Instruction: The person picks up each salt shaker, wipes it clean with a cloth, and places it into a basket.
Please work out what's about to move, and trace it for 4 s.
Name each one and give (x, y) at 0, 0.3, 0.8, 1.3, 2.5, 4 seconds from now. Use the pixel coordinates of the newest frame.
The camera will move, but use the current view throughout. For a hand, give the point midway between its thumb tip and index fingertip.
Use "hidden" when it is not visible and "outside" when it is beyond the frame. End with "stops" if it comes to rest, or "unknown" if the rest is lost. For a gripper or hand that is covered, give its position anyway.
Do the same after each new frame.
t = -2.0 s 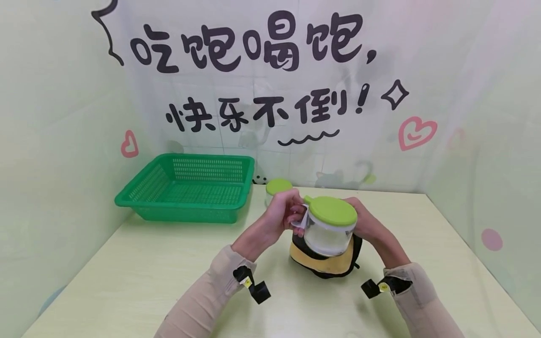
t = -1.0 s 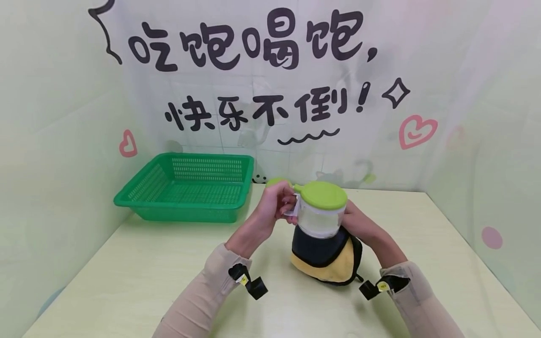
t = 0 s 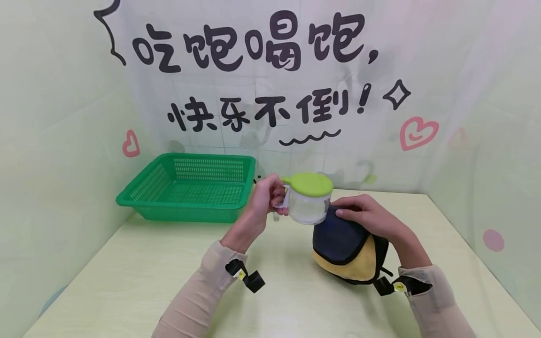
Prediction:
clear salt shaker with green lid: (309, 198) (308, 196) (309, 195) (309, 190) (306, 184) (298, 180)
navy and yellow cloth pouch: (348, 244) (351, 245) (353, 251) (343, 251) (322, 245) (364, 226)
right hand: (324, 210) (324, 212) (324, 214) (316, 216) (301, 216) (351, 190)

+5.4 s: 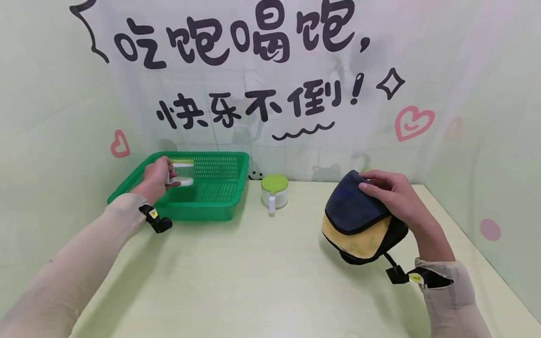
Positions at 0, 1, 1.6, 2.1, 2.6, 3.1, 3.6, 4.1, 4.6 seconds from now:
navy and yellow cloth pouch: (362, 218) (363, 220) (361, 222) (362, 223) (364, 224) (368, 228) (370, 233) stops
left hand: (164, 165) (166, 176) (167, 189) (166, 187) (154, 166) (216, 163) (261, 198) (264, 202) (267, 200)
right hand: (351, 181) (349, 183) (348, 185) (346, 186) (346, 187) (345, 192) (347, 195) stops

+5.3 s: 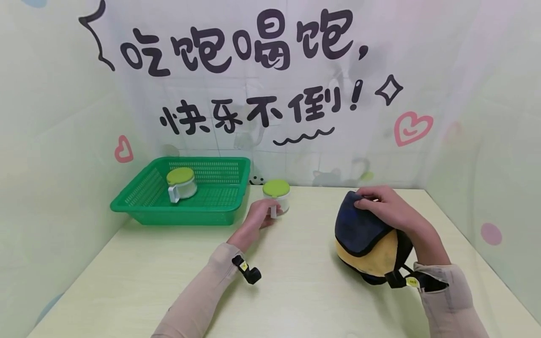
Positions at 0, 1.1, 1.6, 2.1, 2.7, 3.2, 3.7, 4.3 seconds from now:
clear salt shaker with green lid: (276, 196) (276, 198) (277, 198) (278, 198) (287, 192) (306, 191) (316, 191) (316, 192)
navy and yellow cloth pouch: (370, 238) (366, 239) (365, 241) (363, 242) (361, 240) (350, 240) (341, 242) (342, 247)
left hand: (271, 204) (273, 203) (270, 202) (272, 200) (275, 195) (288, 197) (297, 202) (298, 203)
right hand: (345, 203) (340, 207) (338, 208) (336, 210) (334, 208) (322, 207) (311, 212) (309, 218)

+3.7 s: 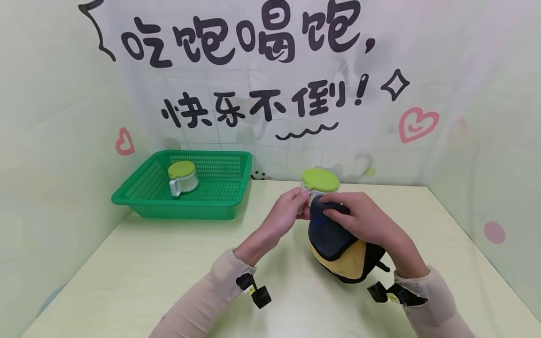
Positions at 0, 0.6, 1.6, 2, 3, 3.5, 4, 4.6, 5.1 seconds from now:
left hand: (301, 198) (302, 199) (295, 196) (295, 196) (292, 197) stops

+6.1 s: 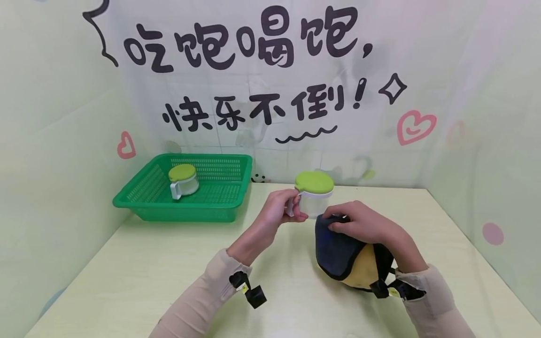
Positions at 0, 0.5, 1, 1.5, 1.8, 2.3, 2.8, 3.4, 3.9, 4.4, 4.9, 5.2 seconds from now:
navy and yellow cloth pouch: (351, 252) (352, 244) (353, 247) (353, 251) (354, 249) (354, 241) (351, 248) (356, 245) (357, 240) (357, 248) (362, 240) (363, 238)
right hand: (317, 223) (323, 214) (323, 214) (320, 223) (322, 218) (327, 207) (321, 219) (326, 214) (329, 208) (326, 219) (332, 207) (335, 204)

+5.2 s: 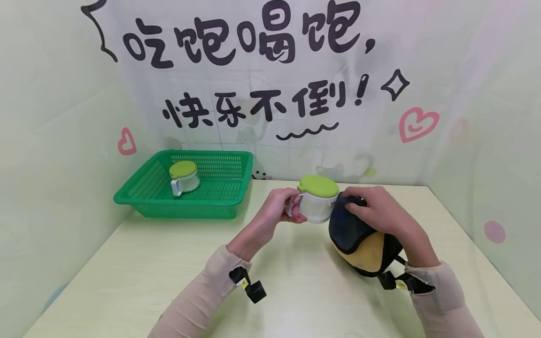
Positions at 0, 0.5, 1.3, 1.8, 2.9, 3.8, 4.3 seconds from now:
navy and yellow cloth pouch: (363, 236) (360, 241) (364, 238) (366, 238) (357, 238) (354, 243) (352, 240)
right hand: (336, 202) (330, 211) (335, 205) (335, 204) (329, 204) (326, 210) (327, 205)

